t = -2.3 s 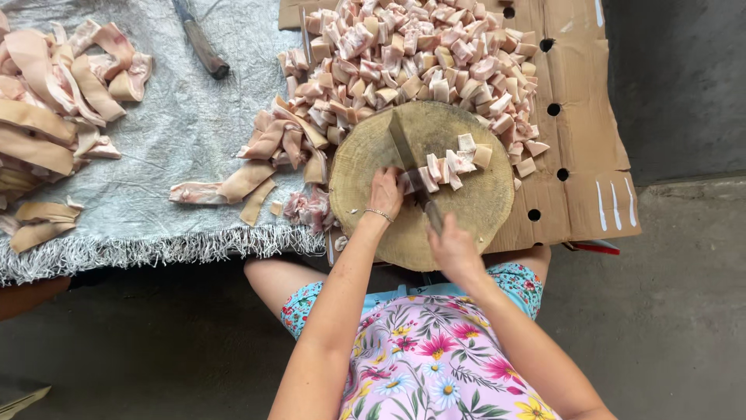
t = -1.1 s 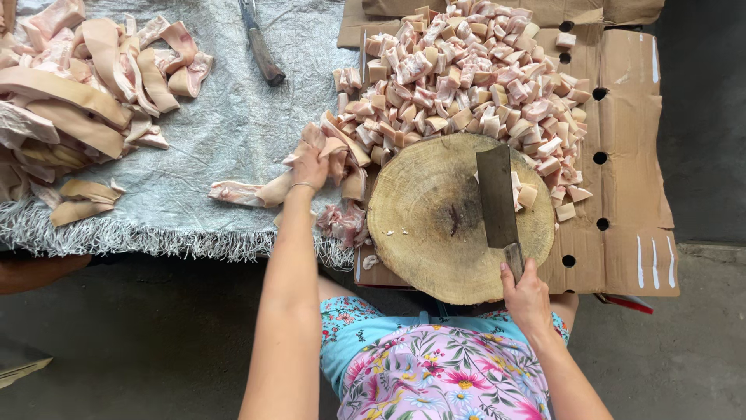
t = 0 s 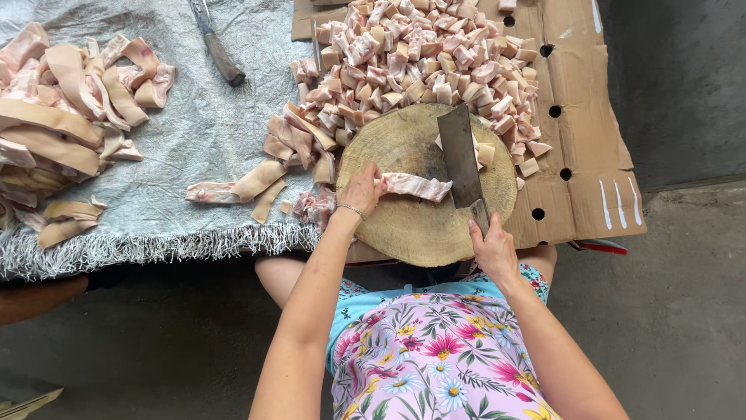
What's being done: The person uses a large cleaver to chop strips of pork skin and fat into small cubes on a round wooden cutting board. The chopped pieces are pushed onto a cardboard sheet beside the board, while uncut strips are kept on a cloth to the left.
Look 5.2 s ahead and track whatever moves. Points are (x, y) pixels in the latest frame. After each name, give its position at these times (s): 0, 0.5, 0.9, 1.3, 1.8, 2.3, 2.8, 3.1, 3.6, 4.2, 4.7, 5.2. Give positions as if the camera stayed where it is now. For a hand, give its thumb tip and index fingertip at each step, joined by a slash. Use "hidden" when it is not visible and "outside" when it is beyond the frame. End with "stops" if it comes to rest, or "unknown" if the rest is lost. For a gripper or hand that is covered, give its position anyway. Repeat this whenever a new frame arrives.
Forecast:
large cleaver: (463, 167) (451, 127) (406, 181) (392, 180) (462, 164) (475, 116) (466, 130) (426, 177) (432, 141) (447, 120) (436, 183) (431, 177)
thin pork strip: (410, 186) (398, 194) (378, 200) (350, 216) (415, 169) (412, 185) (406, 188) (406, 194) (406, 191) (404, 191) (398, 191) (398, 189)
bunch of small pork cubes: (481, 153) (461, 157) (461, 157) (461, 157) (484, 156) (456, 151) (456, 151) (456, 151) (456, 151) (456, 151) (462, 154) (460, 156)
left hand: (381, 183)/(372, 175) (375, 205)/(377, 197) (354, 211)/(354, 200) (337, 218)/(337, 208) (401, 182)/(400, 168) (395, 193)/(390, 185) (395, 194)/(390, 185) (395, 194)/(389, 186) (398, 193)/(393, 185) (400, 193)/(391, 185) (379, 181)/(379, 174) (391, 184)/(387, 177)
right hand: (470, 221)/(484, 217) (465, 213)/(481, 202) (427, 236)/(443, 229) (422, 235)/(434, 227) (477, 220)/(489, 214) (475, 209)/(490, 204) (476, 209)/(491, 206) (448, 229)/(463, 220) (446, 223)/(461, 212) (451, 215)/(465, 206) (458, 238)/(470, 238) (449, 228)/(464, 229)

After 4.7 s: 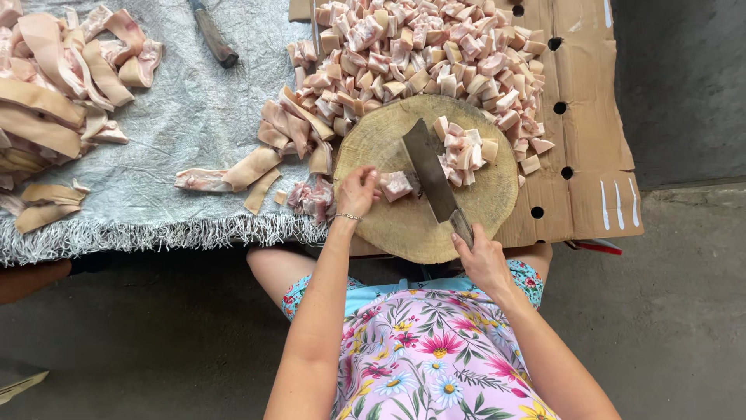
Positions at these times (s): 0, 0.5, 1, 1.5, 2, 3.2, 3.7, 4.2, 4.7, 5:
large cleaver: (434, 180) (429, 173) (415, 199) (389, 155) (413, 133) (423, 182) (420, 200) (432, 210) (400, 174) (388, 150)
left hand: (374, 175)/(375, 167) (387, 178)/(383, 171) (389, 184)/(390, 174) (387, 187)/(391, 179) (391, 188)/(384, 184) (391, 190)/(390, 185) stops
right hand: (455, 237)/(467, 236) (446, 226)/(461, 227) (440, 256)/(457, 248) (416, 208)/(430, 198) (430, 217)/(445, 209) (448, 238)/(464, 234) (450, 258)/(464, 247) (465, 264)/(481, 255) (431, 232)/(447, 224) (415, 201)/(429, 184)

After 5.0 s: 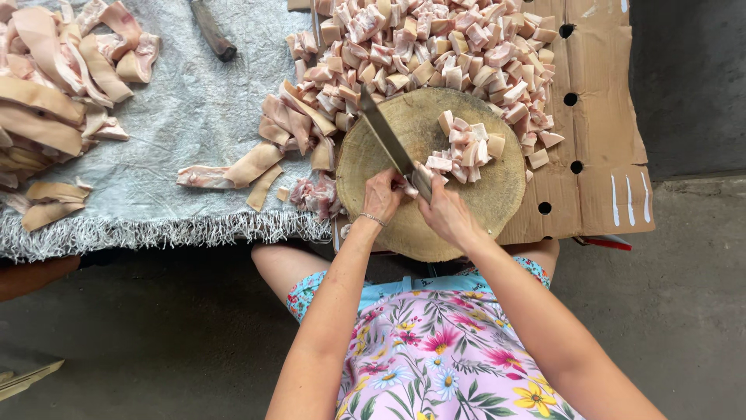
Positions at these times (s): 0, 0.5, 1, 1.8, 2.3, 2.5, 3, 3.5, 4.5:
large cleaver: (392, 145) (411, 143) (406, 198) (521, 150) (504, 156) (495, 143) (373, 165) (365, 166) (484, 164)
bunch of small pork cubes: (467, 148) (467, 148) (467, 148) (467, 148) (467, 148) (467, 148) (467, 148) (467, 148) (451, 145)
small pork scrap: hidden hidden hidden hidden hidden (401, 151) (332, 212) (313, 203) hidden
left hand: (398, 186)/(400, 179) (387, 188)/(387, 183) (365, 173)/(363, 172) (414, 166)/(414, 161) (419, 162)/(418, 160) (403, 149)/(409, 148) (340, 220)/(335, 217) (313, 210)/(304, 217) (456, 179)/(422, 129)
right hand: (420, 197)/(434, 179) (443, 208)/(457, 189) (439, 250)/(452, 239) (519, 208)/(536, 206) (506, 213)/(522, 211) (496, 215)/(508, 208) (405, 226)/(416, 216) (397, 228)/(412, 218) (488, 223)/(495, 214)

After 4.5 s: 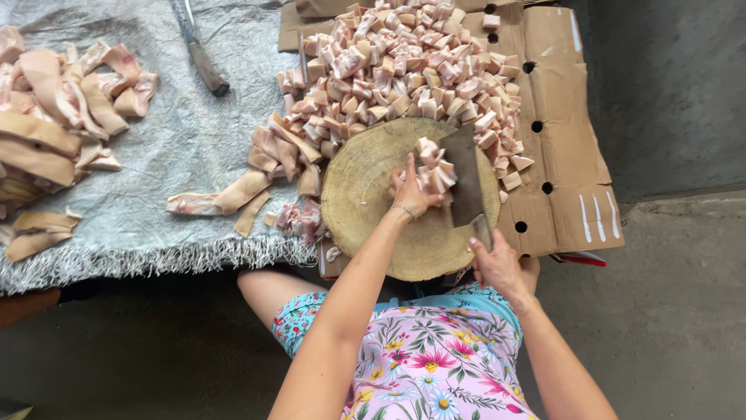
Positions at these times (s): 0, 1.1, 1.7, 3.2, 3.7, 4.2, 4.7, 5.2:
large cleaver: (465, 187) (391, 90) (450, 161) (464, 162) (454, 160) (460, 157) (460, 162) (412, 178)
thick pork strip: hidden hidden hidden (282, 137) (363, 158) (408, 178) (408, 183) (386, 190)
left hand: (441, 202)/(407, 155) (372, 106)/(365, 90) (387, 145)/(390, 134) (309, 146)/(302, 139) (355, 157)/(354, 135) (378, 181)/(379, 170) (380, 184)/(386, 182) (361, 203)/(347, 194)
right hand: (471, 242)/(479, 234) (411, 159)/(422, 153) (457, 217)/(471, 212) (471, 218)/(488, 218) (463, 215)/(477, 209) (466, 214)/(482, 208) (468, 217)/(479, 213) (436, 235)/(451, 223)

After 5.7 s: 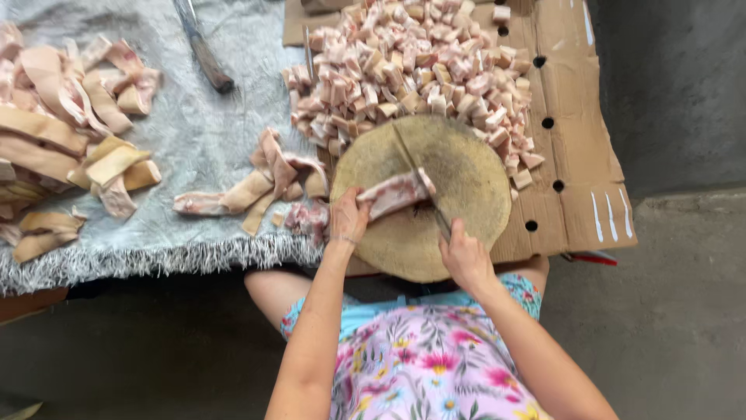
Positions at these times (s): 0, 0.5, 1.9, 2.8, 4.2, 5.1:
large cleaver: (420, 181) (459, 123) (486, 96) (513, 93) (467, 103) (402, 134)
thick pork strip: (395, 194) (398, 187) (404, 188) stops
left hand: (369, 201)/(362, 189) (377, 195)/(371, 185) (390, 193)/(384, 181) (400, 187)/(392, 177) (398, 188)/(391, 175) (407, 190)/(402, 182)
right hand: (441, 229)/(457, 217) (472, 208)/(486, 204) (485, 205)/(497, 203) (478, 211)/(494, 203) (471, 212)/(486, 207) (417, 182)/(433, 176)

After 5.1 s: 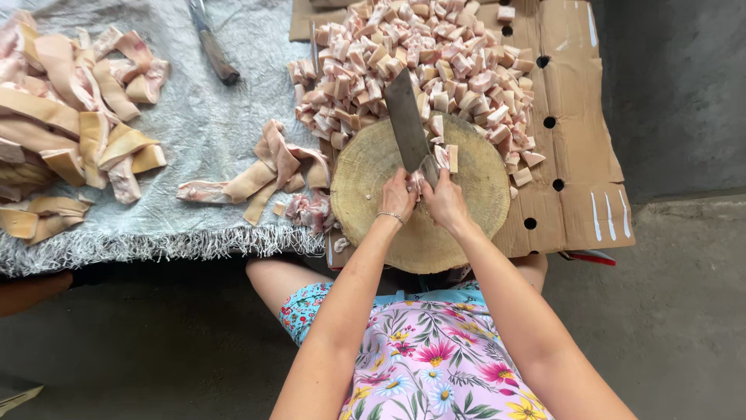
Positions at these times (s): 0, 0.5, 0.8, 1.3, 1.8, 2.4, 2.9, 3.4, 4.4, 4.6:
large cleaver: (409, 129) (436, 141) (416, 181) (488, 162) (470, 152) (471, 153) (471, 157) (452, 148) (446, 131) (430, 171)
wide pork strip: (315, 167) (315, 167) (312, 167) (303, 165) (400, 159) (408, 172) (423, 175) (411, 186) (404, 187) (400, 190)
bunch of pork chunks: (443, 146) (443, 146) (430, 149) (504, 153) (488, 153) stops
left hand: (413, 187)/(408, 178) (387, 175)/(383, 157) (300, 189)/(300, 164) (299, 167)/(289, 155) (373, 178)/(376, 160) (387, 164)/(390, 162) (410, 190)/(397, 186) (389, 189)/(378, 182) stops
right hand: (423, 179)/(439, 173) (454, 214)/(466, 209) (447, 230)/(458, 223) (493, 217)/(508, 221) (478, 211)/(496, 204) (477, 213)/(495, 207) (478, 214)/(496, 206) (469, 217)/(482, 208) (455, 220)/(469, 211) (451, 225)/(464, 223)

